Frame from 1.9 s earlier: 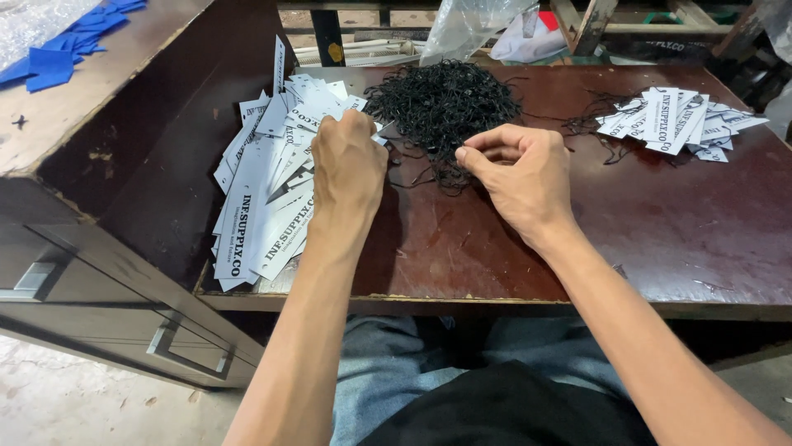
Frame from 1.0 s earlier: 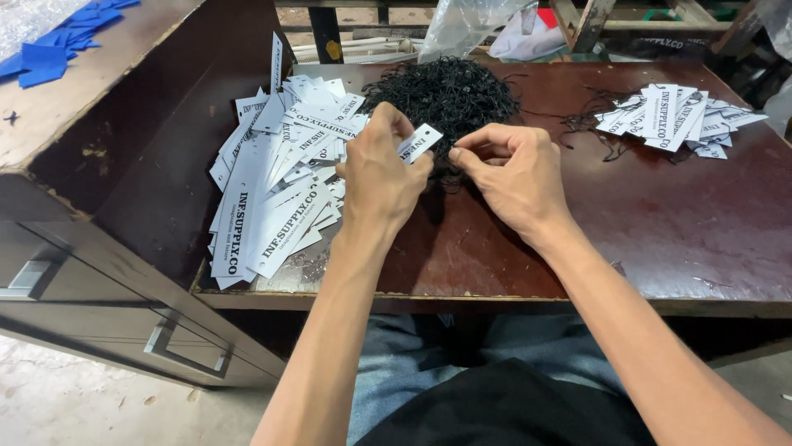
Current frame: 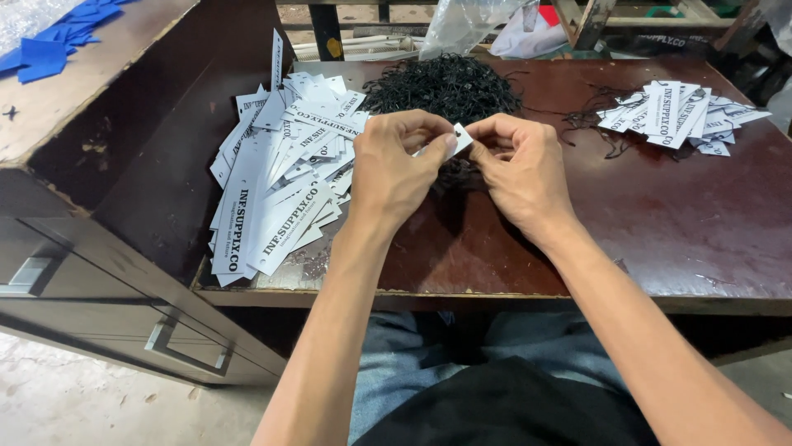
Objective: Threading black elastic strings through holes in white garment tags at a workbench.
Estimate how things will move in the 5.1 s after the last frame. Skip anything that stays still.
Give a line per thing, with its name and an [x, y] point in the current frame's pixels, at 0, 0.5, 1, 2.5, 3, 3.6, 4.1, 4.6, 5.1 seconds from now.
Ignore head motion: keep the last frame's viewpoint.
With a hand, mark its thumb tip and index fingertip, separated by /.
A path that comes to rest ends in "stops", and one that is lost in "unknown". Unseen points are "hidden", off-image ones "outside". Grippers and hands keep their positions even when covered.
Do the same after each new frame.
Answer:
white printed garment tag: [448, 144] [445, 147] [427, 141] [399, 170] [403, 145] [424, 122] [514, 95] [653, 98] [635, 95]
black elastic string: [460, 135] [461, 136] [454, 138] [396, 135] [382, 162] [389, 155] hidden hidden hidden
left hand: [456, 137]/[458, 127] [453, 142]/[466, 129] [447, 138]/[459, 134] [397, 152]/[390, 123] [381, 124]/[368, 110] [397, 108]/[379, 100] [409, 135]/[410, 129] [410, 134]/[418, 141] [409, 134]/[416, 142]
right hand: [456, 134]/[456, 135] [456, 145]/[450, 141] [456, 148]/[452, 124] [530, 102]/[530, 103] [481, 155]/[471, 147] [470, 153]/[460, 152] [546, 122]/[546, 131] [667, 113]/[663, 113] [612, 116]/[614, 113]

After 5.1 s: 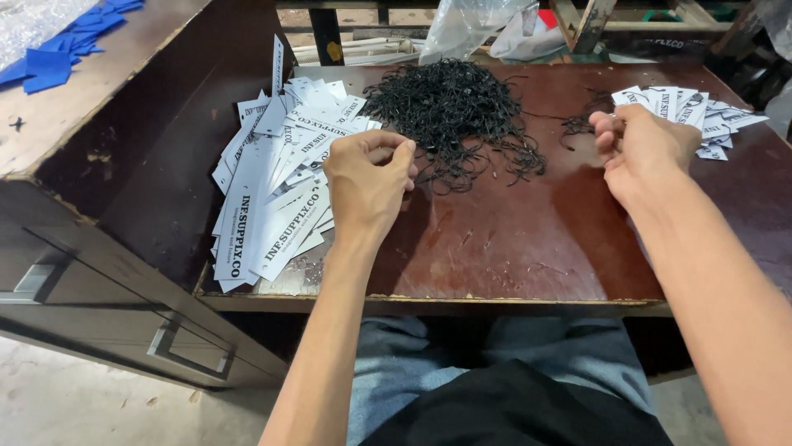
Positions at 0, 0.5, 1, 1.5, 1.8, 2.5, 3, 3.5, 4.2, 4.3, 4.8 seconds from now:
white printed garment tag: hidden hidden hidden hidden hidden hidden hidden hidden [356, 134] [356, 134] [369, 116]
black elastic string: hidden hidden [457, 164] [495, 130] [468, 135] [448, 145] [451, 133] [515, 136] [477, 158] [478, 152] [473, 153]
left hand: [409, 140]/[416, 148] [439, 168]/[435, 170] [437, 164]/[435, 166] [399, 138]/[403, 141] [453, 111]/[468, 151] [416, 108]/[421, 114] [366, 119]/[378, 128] [374, 136]/[370, 145] [328, 142]/[328, 116] [343, 143]/[342, 112] [362, 110]/[363, 109]
right hand: [611, 121]/[612, 117] [486, 148]/[490, 140] [471, 154]/[472, 153] [502, 108]/[504, 113] [479, 101]/[474, 115] [469, 155]/[473, 171] [506, 145]/[497, 153] [527, 120]/[527, 136] [480, 137]/[478, 142] [487, 124]/[485, 127] [481, 137]/[477, 119]

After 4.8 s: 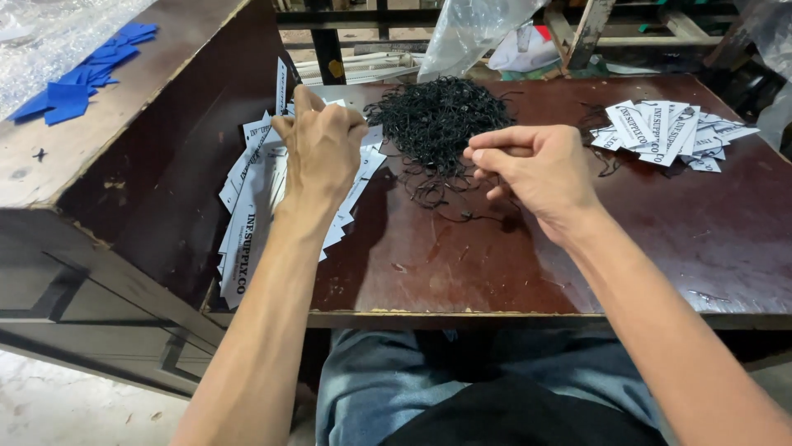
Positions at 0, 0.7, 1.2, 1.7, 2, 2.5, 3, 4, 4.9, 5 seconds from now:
white printed garment tag: [368, 136] [407, 148] [433, 165] [433, 165] [446, 157] [447, 162] [438, 191] [437, 203] [472, 192] [478, 193]
black elastic string: [468, 171] [468, 178] [462, 166] [463, 163] [464, 163] [459, 168] [459, 170] [460, 172] [450, 169] [451, 169]
left hand: [361, 131]/[362, 129] [403, 162]/[408, 150] [453, 165]/[437, 156] [450, 159]/[441, 143] [458, 161]/[441, 141] [453, 158]/[453, 154] [451, 166]/[459, 158] [452, 171]/[461, 159] [449, 172]/[453, 161] [449, 170]/[452, 160]
right hand: [475, 157]/[471, 139] [479, 161]/[471, 146] [468, 160]/[462, 149] [466, 150]/[461, 151] [468, 156]/[465, 153] [460, 164]/[462, 149] [462, 152]/[469, 142] [461, 153]/[474, 143] [453, 157]/[459, 151] [451, 158]/[454, 152]

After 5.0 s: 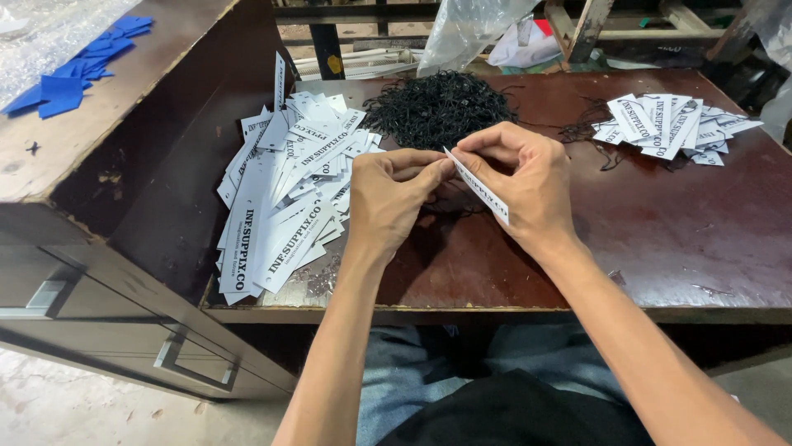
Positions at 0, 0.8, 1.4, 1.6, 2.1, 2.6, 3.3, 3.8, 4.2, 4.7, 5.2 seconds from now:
white printed garment tag: [478, 187] [474, 185] [451, 158] [448, 157] [469, 142] [485, 114] [559, 98] [557, 54] [506, 84] [522, 75] [497, 94]
black elastic string: [450, 164] [441, 162] [408, 151] [407, 149] [430, 140] [452, 102] [560, 65] [538, 64] [475, 76] [487, 64] [466, 93]
left hand: [448, 164]/[451, 154] [441, 164]/[441, 160] [400, 155]/[404, 147] [398, 155]/[400, 149] [371, 149]/[369, 160] [422, 179]/[422, 177] [449, 183]/[448, 183] [435, 157]/[443, 162] [473, 100]/[475, 98] [455, 120]/[458, 120] [491, 106]/[475, 86]
right hand: [450, 152]/[454, 146] [446, 158]/[446, 144] [513, 107]/[468, 148] [474, 155]/[471, 152] [495, 148]/[494, 144] [508, 132]/[509, 135] [551, 128]/[551, 132] [560, 93]/[556, 99] [529, 115]/[526, 123] [547, 97]/[541, 104] [543, 113]/[547, 115]

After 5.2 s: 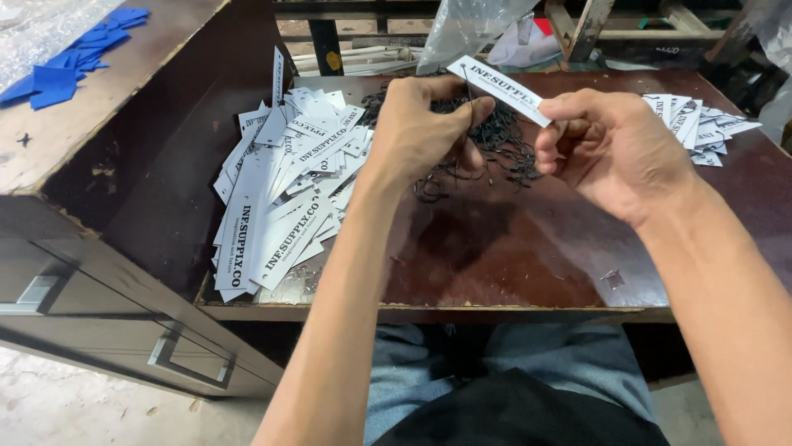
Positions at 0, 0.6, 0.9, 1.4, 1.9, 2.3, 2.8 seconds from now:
white printed garment tag: [500, 90] [534, 68] [513, 82] [519, 86] [517, 66] [485, 88] [441, 112]
black elastic string: [468, 89] [501, 63] [478, 67] [443, 79] [464, 58] [448, 62] [410, 91]
left hand: [493, 102]/[476, 83] [437, 112]/[422, 103] [485, 68]/[465, 67] [404, 98]/[419, 117] [430, 99]/[426, 138] [387, 73]/[373, 117] [413, 89]/[413, 93]
right hand: [546, 110]/[550, 112] [567, 98]/[559, 94] [547, 106]/[525, 102] [552, 104]/[547, 110] [551, 99]/[530, 89] [512, 118]/[510, 126] [495, 104]/[464, 142]

